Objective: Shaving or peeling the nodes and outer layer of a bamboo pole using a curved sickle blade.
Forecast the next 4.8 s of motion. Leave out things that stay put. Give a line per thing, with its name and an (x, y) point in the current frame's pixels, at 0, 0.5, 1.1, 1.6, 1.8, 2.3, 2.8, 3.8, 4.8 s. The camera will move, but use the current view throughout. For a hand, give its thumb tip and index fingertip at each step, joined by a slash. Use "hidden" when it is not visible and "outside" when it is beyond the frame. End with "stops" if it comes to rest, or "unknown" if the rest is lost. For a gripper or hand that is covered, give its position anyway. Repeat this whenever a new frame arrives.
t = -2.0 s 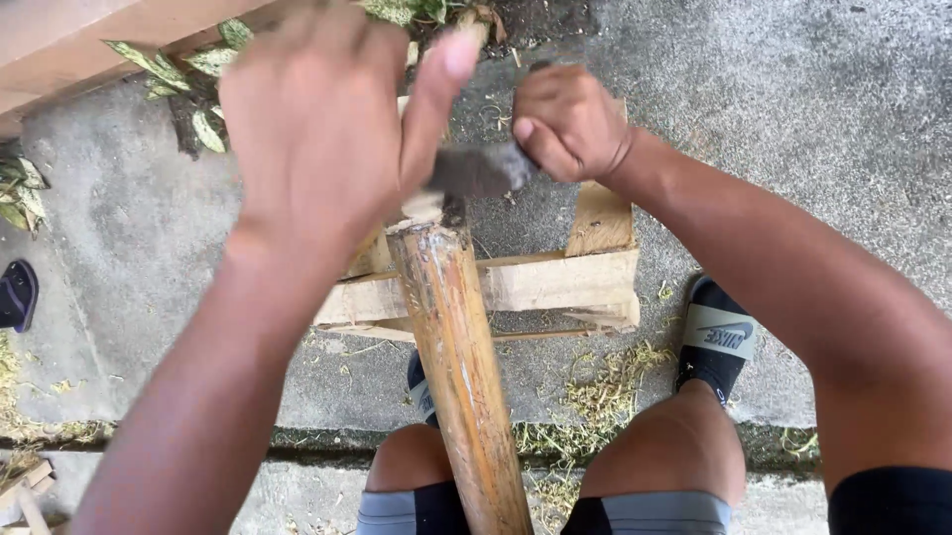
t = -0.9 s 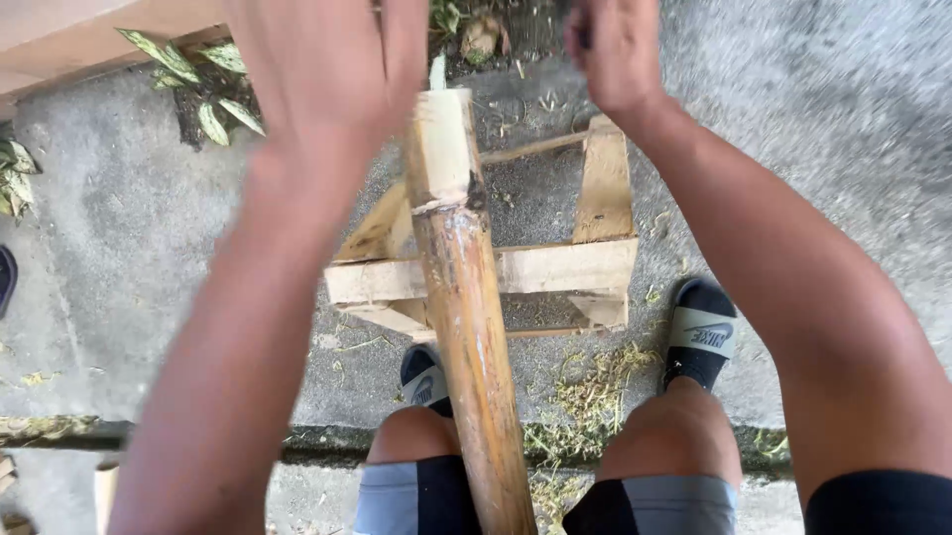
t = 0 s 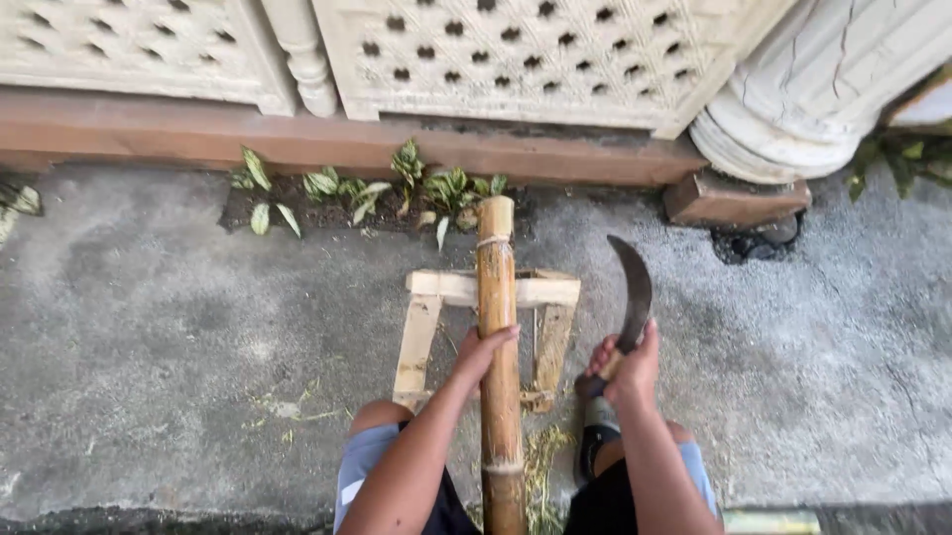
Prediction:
curved sickle: (635, 312) (618, 275) (567, 265) (600, 268) (597, 260) (512, 246) (507, 259) (506, 250) (503, 247)
bamboo pole: (500, 364) (480, 352) (482, 320) (482, 360) (488, 360) (485, 357) (476, 349) (473, 334) (473, 334)
left hand: (516, 329)/(495, 328) (496, 339)/(488, 352) (511, 333)/(471, 340) (493, 329)/(486, 333) (486, 320)/(497, 336) (487, 324)/(488, 338) (480, 303)/(471, 322) (472, 197)/(468, 191) (470, 197)/(470, 189)
right hand: (655, 318)/(612, 344) (632, 300)/(590, 324) (592, 280)/(564, 309) (619, 289)/(583, 315) (614, 281)/(586, 312) (539, 235)/(561, 257) (531, 238)/(550, 248) (528, 233)/(544, 245) (532, 229)/(548, 239)

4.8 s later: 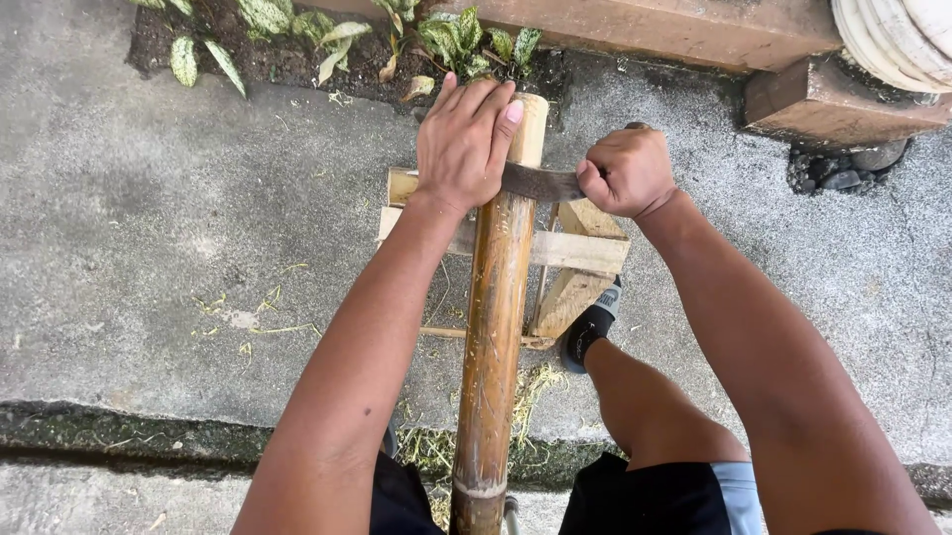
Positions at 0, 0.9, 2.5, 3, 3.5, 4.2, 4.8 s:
curved sickle: (541, 184) (543, 173) (545, 143) (536, 189) (548, 119) (545, 117) (542, 134)
left hand: (515, 104)/(509, 86) (518, 84)/(506, 61) (517, 50)/(502, 34) (499, 102)/(488, 76) (524, 28)/(501, 47) (515, 29)/(496, 46) (517, 43)/(506, 47)
right hand: (584, 163)/(600, 178) (586, 150)/(599, 171) (586, 119)/(600, 146) (576, 162)/(588, 188) (590, 105)/(600, 128) (586, 104)/(597, 129) (583, 119)/(600, 140)

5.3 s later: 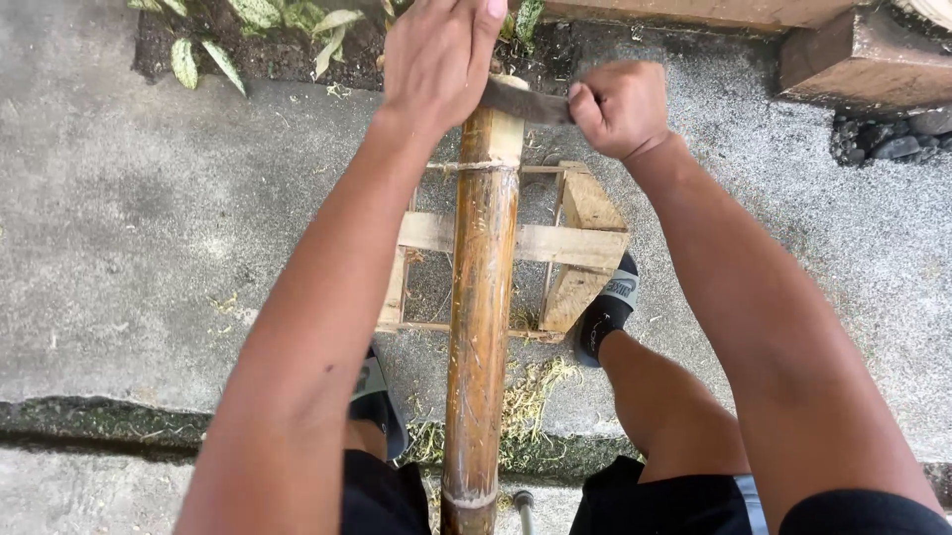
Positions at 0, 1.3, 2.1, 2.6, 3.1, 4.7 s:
curved sickle: (535, 106) (528, 170) (532, 166) (537, 167) (537, 162) (551, 143)
left hand: outside/(479, 23) (467, 95)/(467, 74) (464, 89)/(474, 69) (469, 95)/(475, 69) (467, 101)/(477, 72) (485, 53)/(486, 47)
right hand: (578, 84)/(595, 108) (574, 143)/(597, 161) (584, 138)/(602, 155) (589, 135)/(614, 157) (583, 128)/(612, 140) (605, 110)/(627, 134)

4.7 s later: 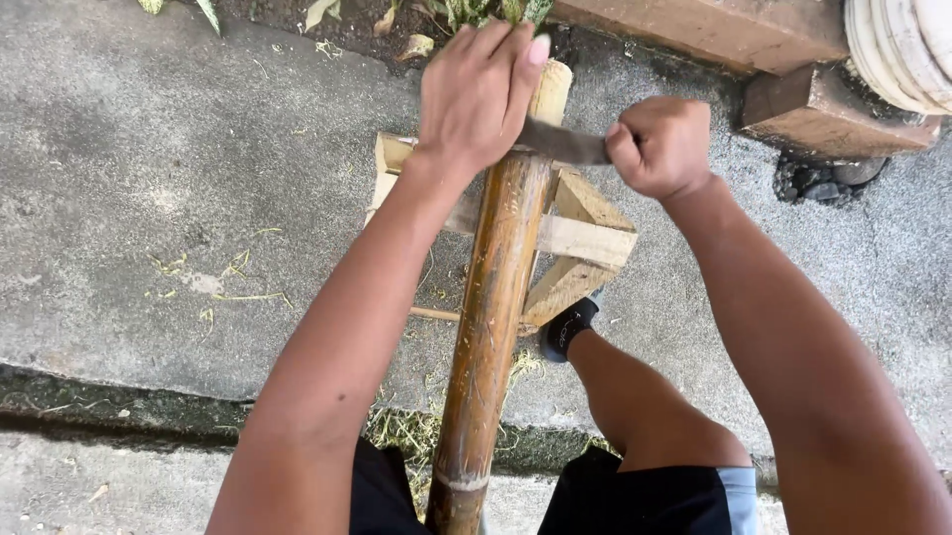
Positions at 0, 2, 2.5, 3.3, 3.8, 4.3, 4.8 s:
curved sickle: (568, 144) (561, 81) (556, 107) (538, 164) (552, 108) (567, 63) (553, 150)
right hand: (620, 121)/(632, 148) (601, 77)/(614, 108) (594, 95)/(598, 119) (584, 144)/(603, 163) (600, 90)/(611, 112) (620, 55)/(628, 83) (592, 128)/(610, 147)

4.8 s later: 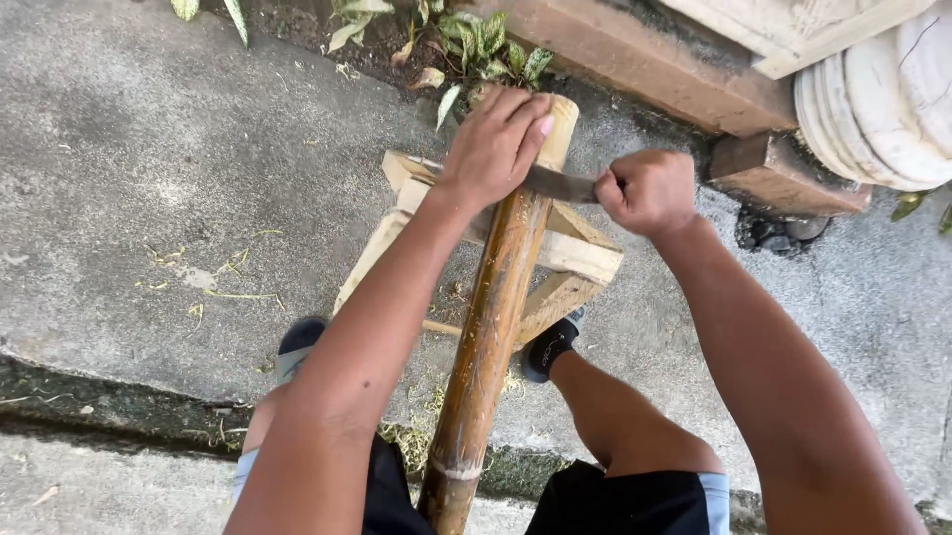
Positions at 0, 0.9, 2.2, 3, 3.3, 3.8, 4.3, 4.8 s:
curved sickle: (565, 187) (560, 188) (593, 94) (570, 151) (582, 94) (571, 184) stops
left hand: (543, 121)/(538, 98) (536, 105)/(539, 82) (578, 25)/(558, 57) (548, 56)/(550, 36) unknown
right hand: (603, 171)/(617, 190) (604, 170)/(620, 188) (636, 95)/(649, 124) (611, 132)/(623, 153) (630, 90)/(643, 114) (607, 169)/(624, 190) (610, 166)/(633, 192) (614, 164)/(637, 190)

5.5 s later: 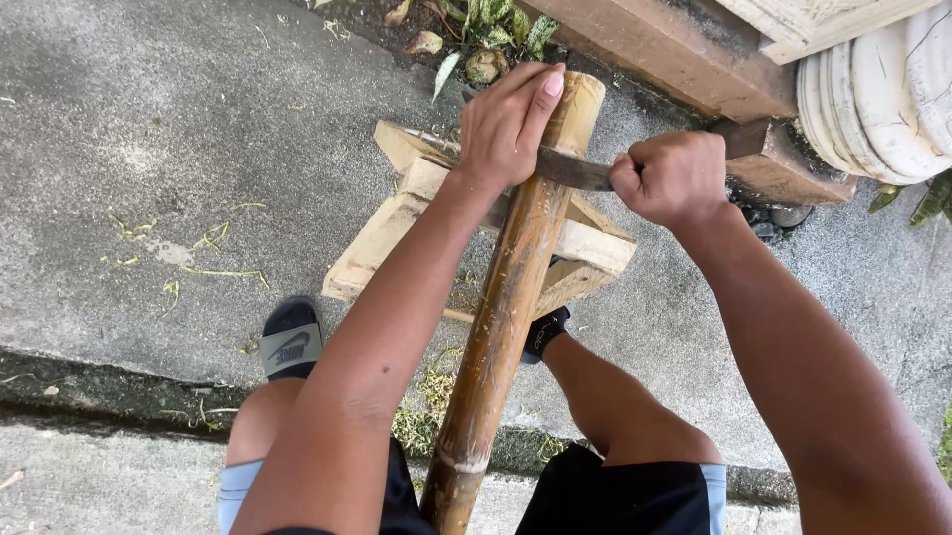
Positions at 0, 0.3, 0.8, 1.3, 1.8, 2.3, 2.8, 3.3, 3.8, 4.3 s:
curved sickle: (577, 172) (574, 155) (578, 130) (627, 62) (675, 277) (649, 234) (618, 218) (546, 209) (529, 208) (547, 202)
bamboo pole: (507, 303) (507, 303) (507, 303) (507, 303) (499, 348) (495, 308) (489, 294) (481, 322) (485, 309) (485, 309)
left hand: (548, 84)/(559, 76) (541, 76)/(552, 72) (554, 36)/(554, 53) unknown
right hand: (628, 155)/(645, 180) (625, 137)/(643, 157) (635, 107)/(645, 130) (677, 89)/(674, 120) (674, 296)/(644, 317) (639, 273)/(622, 310) (620, 259)/(592, 296) (595, 215)/(599, 236) (576, 199)/(590, 228) (572, 191)/(597, 218)

